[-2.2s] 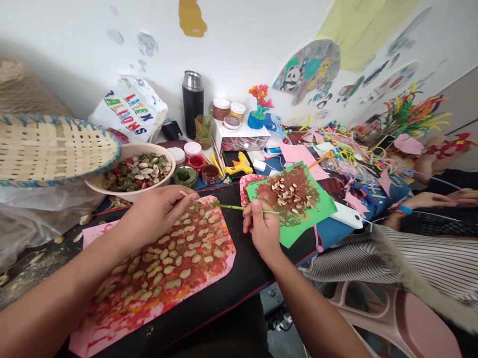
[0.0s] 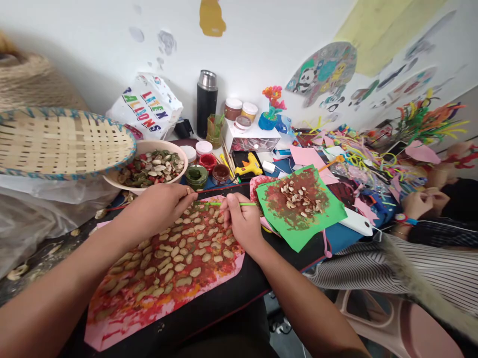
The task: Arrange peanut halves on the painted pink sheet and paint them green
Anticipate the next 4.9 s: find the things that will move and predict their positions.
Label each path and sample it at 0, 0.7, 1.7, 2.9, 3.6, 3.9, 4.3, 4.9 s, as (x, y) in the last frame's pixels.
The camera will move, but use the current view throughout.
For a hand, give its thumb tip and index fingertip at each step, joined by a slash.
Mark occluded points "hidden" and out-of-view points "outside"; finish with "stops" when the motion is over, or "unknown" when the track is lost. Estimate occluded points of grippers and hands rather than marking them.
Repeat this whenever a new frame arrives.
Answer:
green paintbrush: (226, 204) (225, 202) (238, 206) (242, 207) (234, 205) (235, 210) stops
left hand: (197, 196)/(185, 209) (197, 194)/(187, 207) (197, 193)/(187, 206) (195, 192)/(186, 205) (200, 195)/(189, 209) (200, 194)/(189, 209) (198, 195)/(188, 208) (203, 195)/(196, 207)
right hand: (229, 190)/(224, 211) (231, 189)/(225, 209) (237, 193)/(231, 214) (243, 194)/(235, 213) (240, 192)/(233, 212) (239, 198)/(231, 217) (238, 200)/(229, 220) (238, 201)/(230, 221)

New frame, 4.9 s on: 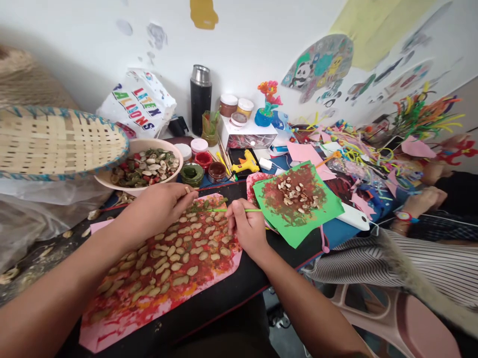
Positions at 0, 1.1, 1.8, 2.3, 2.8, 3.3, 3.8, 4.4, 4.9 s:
green paintbrush: (232, 210) (241, 208) (243, 212) (245, 212) (252, 207) (249, 208) (251, 215) (244, 214) (238, 212)
thin wooden stick: (190, 190) (190, 192) (197, 196) (199, 197) (196, 195) (195, 201) (195, 199) (193, 198) (191, 197)
left hand: (198, 194)/(192, 206) (199, 195)/(191, 207) (204, 197)/(198, 208) (206, 198)/(199, 209) (205, 196)/(199, 207) (204, 205)/(196, 217) (206, 201)/(197, 213) (203, 200)/(192, 214) (200, 201)/(185, 216)
right hand: (233, 199)/(226, 219) (245, 195)/(238, 215) (248, 202)/(239, 220) (252, 200)/(242, 219) (262, 196)/(251, 214) (258, 197)/(248, 215) (258, 201)/(250, 225) (250, 200)/(240, 221) (243, 199)/(235, 220)

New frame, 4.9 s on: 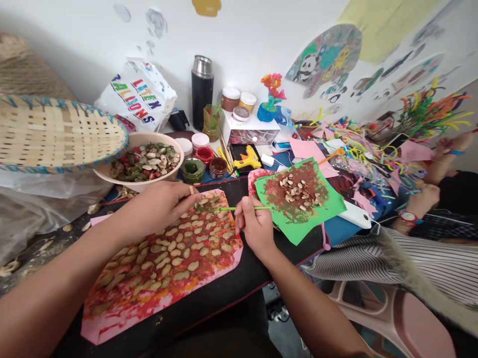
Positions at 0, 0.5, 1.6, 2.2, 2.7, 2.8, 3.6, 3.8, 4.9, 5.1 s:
green paintbrush: (240, 208) (243, 209) (236, 211) (242, 212) (236, 212) (235, 212) (238, 210) (244, 208) (250, 210) (252, 208)
left hand: (202, 197)/(186, 211) (202, 195)/(186, 208) (201, 195)/(186, 208) (202, 194)/(186, 208) (202, 193)/(187, 208) (202, 194)/(187, 208) (202, 193)/(188, 207) (201, 193)/(188, 207) (209, 194)/(199, 205) (211, 193)/(202, 204)
right hand: (245, 195)/(237, 217) (249, 196)/(240, 215) (245, 199)/(236, 219) (247, 199)/(239, 221) (243, 199)/(235, 221) (241, 200)/(234, 222) (245, 197)/(235, 218) (249, 195)/(239, 215) (257, 196)/(248, 219) (260, 195)/(250, 218)

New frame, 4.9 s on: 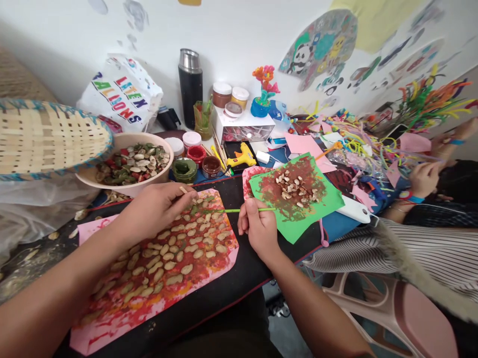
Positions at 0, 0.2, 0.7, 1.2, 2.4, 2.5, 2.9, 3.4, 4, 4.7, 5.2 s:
right hand: (249, 196)/(242, 219) (252, 194)/(244, 218) (252, 192)/(243, 215) (245, 188)/(238, 210) (249, 198)/(242, 221) (247, 199)/(238, 220) (252, 196)/(243, 217) (247, 199)/(238, 219) (251, 196)/(241, 214) (252, 195)/(242, 215) (255, 199)/(244, 219)

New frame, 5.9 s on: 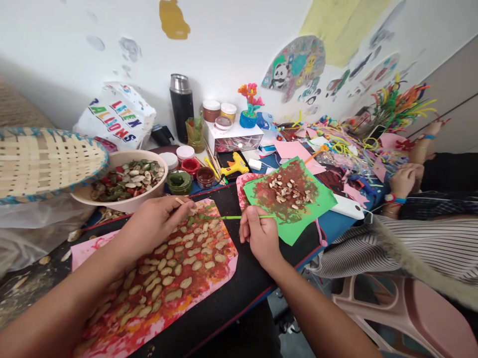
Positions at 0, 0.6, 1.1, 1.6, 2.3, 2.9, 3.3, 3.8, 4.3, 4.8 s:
green paintbrush: (243, 217) (235, 219) (251, 219) (252, 222) (248, 214) (252, 211) (249, 213) (248, 216) (247, 211) (244, 209)
thin wooden stick: (182, 203) (183, 203) (188, 210) (195, 214) (191, 210) stops
left hand: (196, 204)/(188, 219) (196, 204)/(188, 218) (202, 210)/(195, 223) (208, 214)/(201, 224) (205, 209)/(202, 217) stops
right hand: (248, 203)/(241, 224) (240, 207)/(233, 228) (262, 205)/(252, 227) (261, 208)/(252, 230) (253, 201)/(246, 223) (261, 197)/(251, 220) (256, 202)/(246, 223) (254, 203)/(246, 225) (251, 198)/(244, 219) (251, 197)/(243, 217)

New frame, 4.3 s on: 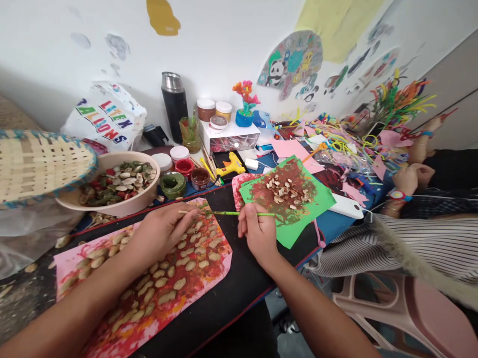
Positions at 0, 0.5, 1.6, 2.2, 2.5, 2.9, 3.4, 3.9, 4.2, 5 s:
green paintbrush: (242, 214) (239, 211) (243, 215) (242, 216) (242, 216) (234, 213) (238, 212) (247, 219) (248, 223) (246, 219)
right hand: (245, 200)/(239, 222) (245, 200)/(238, 220) (250, 204)/(242, 224) (247, 206)/(239, 227) (245, 206)/(237, 226) (237, 202)/(231, 222) (242, 200)/(236, 221) (251, 208)/(244, 230) (252, 211)/(245, 236) (250, 207)/(243, 229)

